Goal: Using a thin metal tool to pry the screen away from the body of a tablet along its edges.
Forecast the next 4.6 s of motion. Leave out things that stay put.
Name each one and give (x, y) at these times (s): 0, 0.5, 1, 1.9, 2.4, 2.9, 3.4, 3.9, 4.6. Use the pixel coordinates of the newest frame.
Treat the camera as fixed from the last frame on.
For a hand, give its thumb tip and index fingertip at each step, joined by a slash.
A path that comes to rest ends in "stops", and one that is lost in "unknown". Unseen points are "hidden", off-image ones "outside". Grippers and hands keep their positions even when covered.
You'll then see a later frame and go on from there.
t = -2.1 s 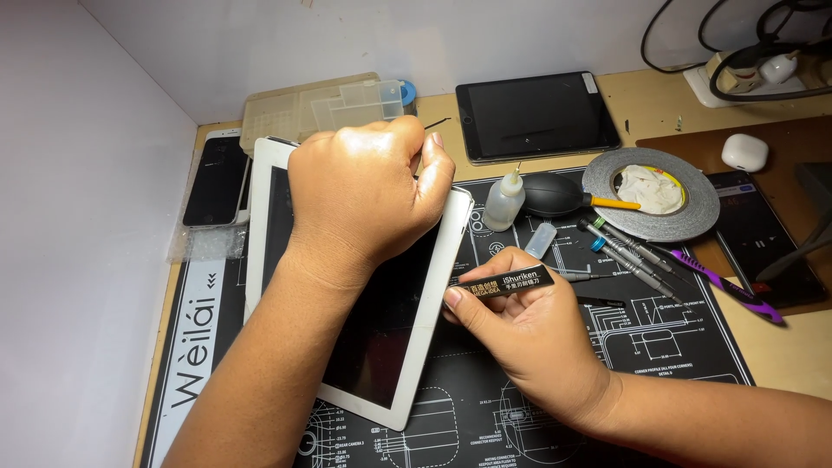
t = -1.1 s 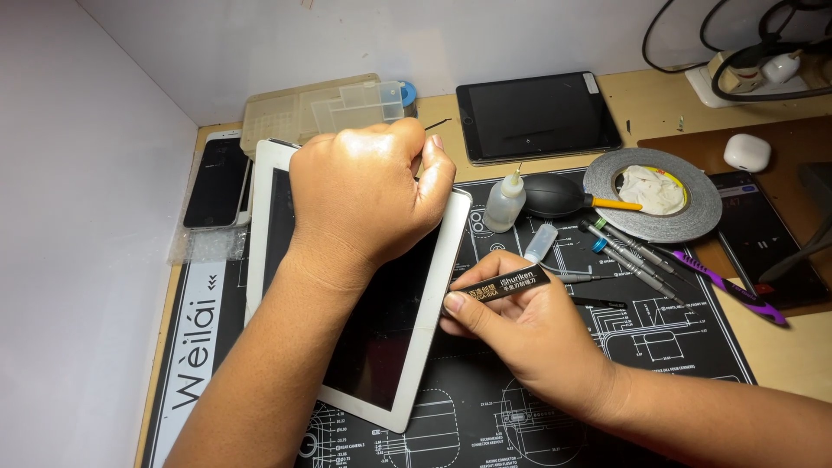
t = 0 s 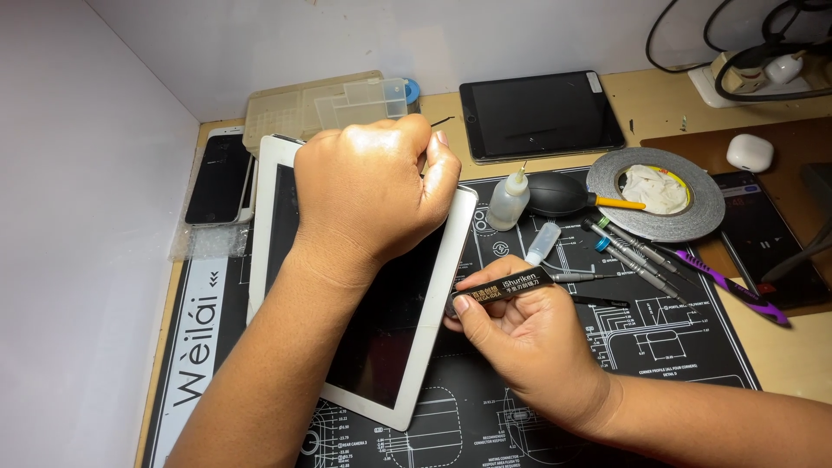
thin metal pry tool with black label: (502, 287) (498, 290) (494, 299) (484, 316) (480, 322) (472, 338) (468, 349) (465, 355) (463, 362)
left hand: (428, 142)/(406, 174) (428, 146)/(406, 178) (427, 146)/(405, 178) (427, 148)/(403, 180) (426, 150)/(402, 180) (424, 149)/(401, 182) (422, 154)/(398, 184) (413, 168)/(395, 185) (412, 164)/(392, 183)
right hand: (457, 307)/(462, 291) (455, 311)/(458, 298) (450, 322)/(455, 310) (443, 338)/(446, 331) (440, 346)/(446, 339) (433, 362)/(437, 357) (430, 373)/(436, 370) (427, 380)/(434, 379) (427, 388)/(431, 385)

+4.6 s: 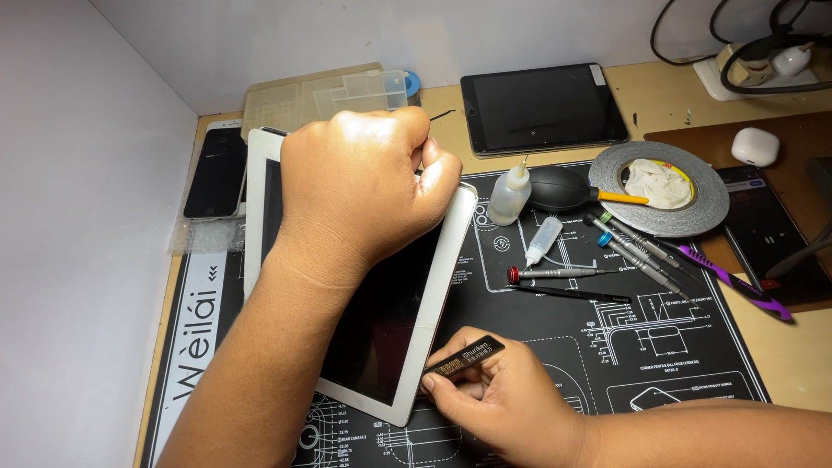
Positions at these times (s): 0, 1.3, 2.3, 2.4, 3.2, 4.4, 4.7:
thin metal pry tool with black label: (464, 358) (454, 370) (443, 385) (445, 383) (465, 354) (499, 312) (536, 290)
right hand: (428, 383)/(432, 380) (417, 400)/(426, 399) (411, 418)/(424, 417) (412, 413)/(421, 412) (421, 379)/(432, 373) (448, 324)/(449, 317) (482, 291)/(482, 288)

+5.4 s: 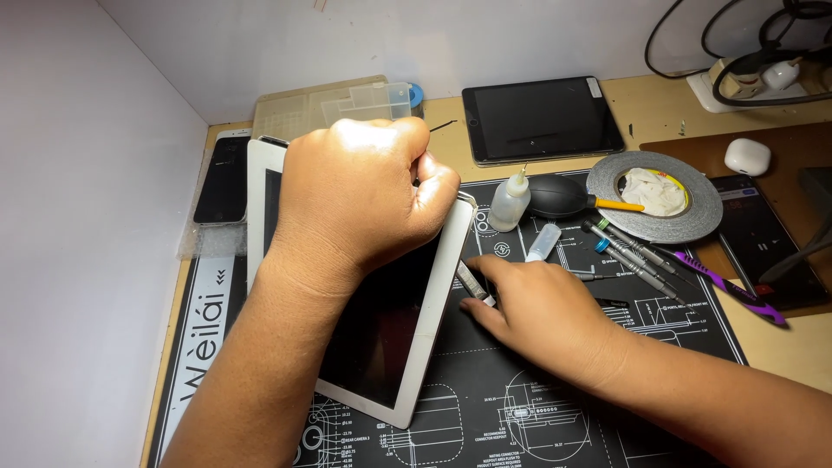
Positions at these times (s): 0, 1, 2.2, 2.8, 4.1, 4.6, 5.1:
white tablet: (356, 281) (394, 280) (388, 282) (389, 280) (404, 306) (407, 299) (409, 302)
left hand: (413, 169)/(389, 183) (469, 207)/(438, 213) (319, 124)/(343, 128) (337, 110)/(320, 136) (381, 141)/(363, 171) (332, 165)/(335, 205) (354, 179)/(348, 203)
right hand: (466, 304)/(471, 267) (533, 301)/(520, 249) (537, 265)/(522, 246) (539, 263)/(524, 240) (536, 315)/(515, 274) (544, 274)/(519, 249) (525, 221)/(471, 225)

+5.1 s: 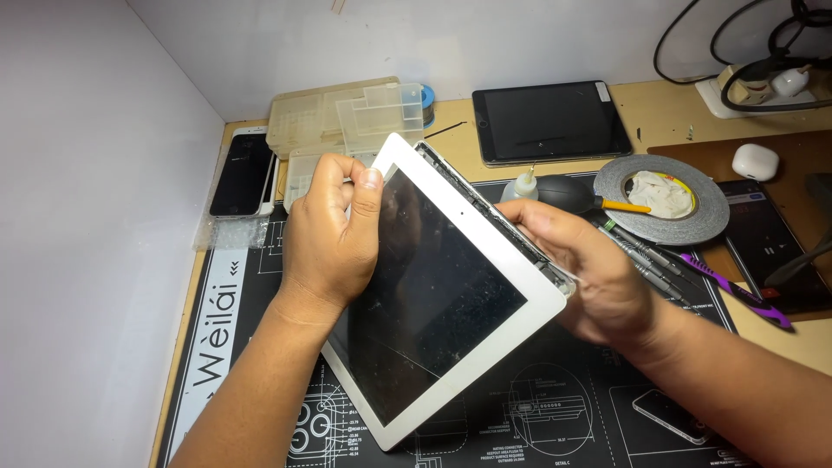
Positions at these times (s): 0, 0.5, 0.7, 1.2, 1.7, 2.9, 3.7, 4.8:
white tablet: (419, 294) (435, 303) (440, 303) (419, 279) (413, 289) (399, 304) (398, 306) (414, 294)
left hand: (369, 174)/(362, 197) (417, 196)/(395, 196) (382, 185)/(373, 225) (358, 201)/(349, 217) (390, 196)/(373, 218) (372, 187)/(372, 222) (271, 178)/(270, 218) (298, 166)/(298, 141)
right hand: (533, 217)/(480, 220) (504, 236)/(470, 244) (506, 240)/(485, 259) (510, 260)/(466, 256) (501, 277)/(462, 269) (504, 296)/(464, 296) (507, 334)/(477, 293) (493, 411)/(513, 338)

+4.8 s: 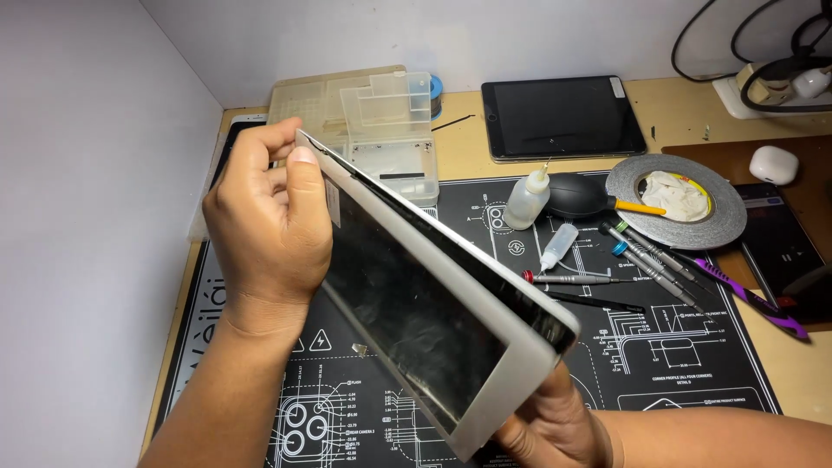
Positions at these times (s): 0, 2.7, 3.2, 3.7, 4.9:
white tablet: (419, 296) (432, 277) (433, 291) (413, 290) (413, 306)
left hand: (297, 156)/(297, 129) (551, 365)/(526, 331) (529, 336)/(531, 345) (517, 397)/(493, 342) (489, 437)/(496, 231)

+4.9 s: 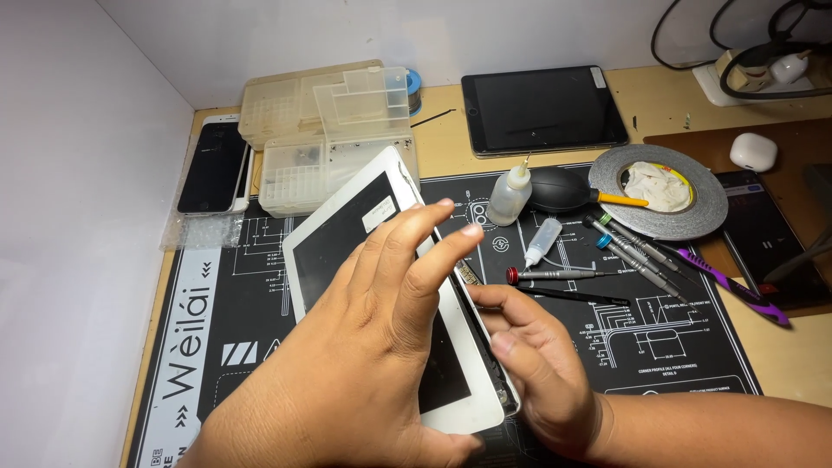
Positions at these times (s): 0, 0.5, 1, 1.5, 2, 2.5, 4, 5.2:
white tablet: (393, 312) (391, 318) (388, 315) (376, 331) (369, 337) (365, 345) (359, 342) (357, 341)
left hand: (475, 444)/(473, 234) (442, 299)/(390, 139) (351, 175)/(360, 185) (377, 191)/(350, 198) (423, 212)/(348, 206) (422, 219)/(352, 212) (445, 299)/(375, 227) (444, 289)/(379, 227)
right hand: (500, 339)/(461, 297) (482, 352)/(460, 299) (481, 357)/(457, 304) (460, 360)/(447, 321) (450, 374)/(442, 335) (451, 382)/(442, 349) (470, 387)/(454, 341) (474, 290)/(493, 295)

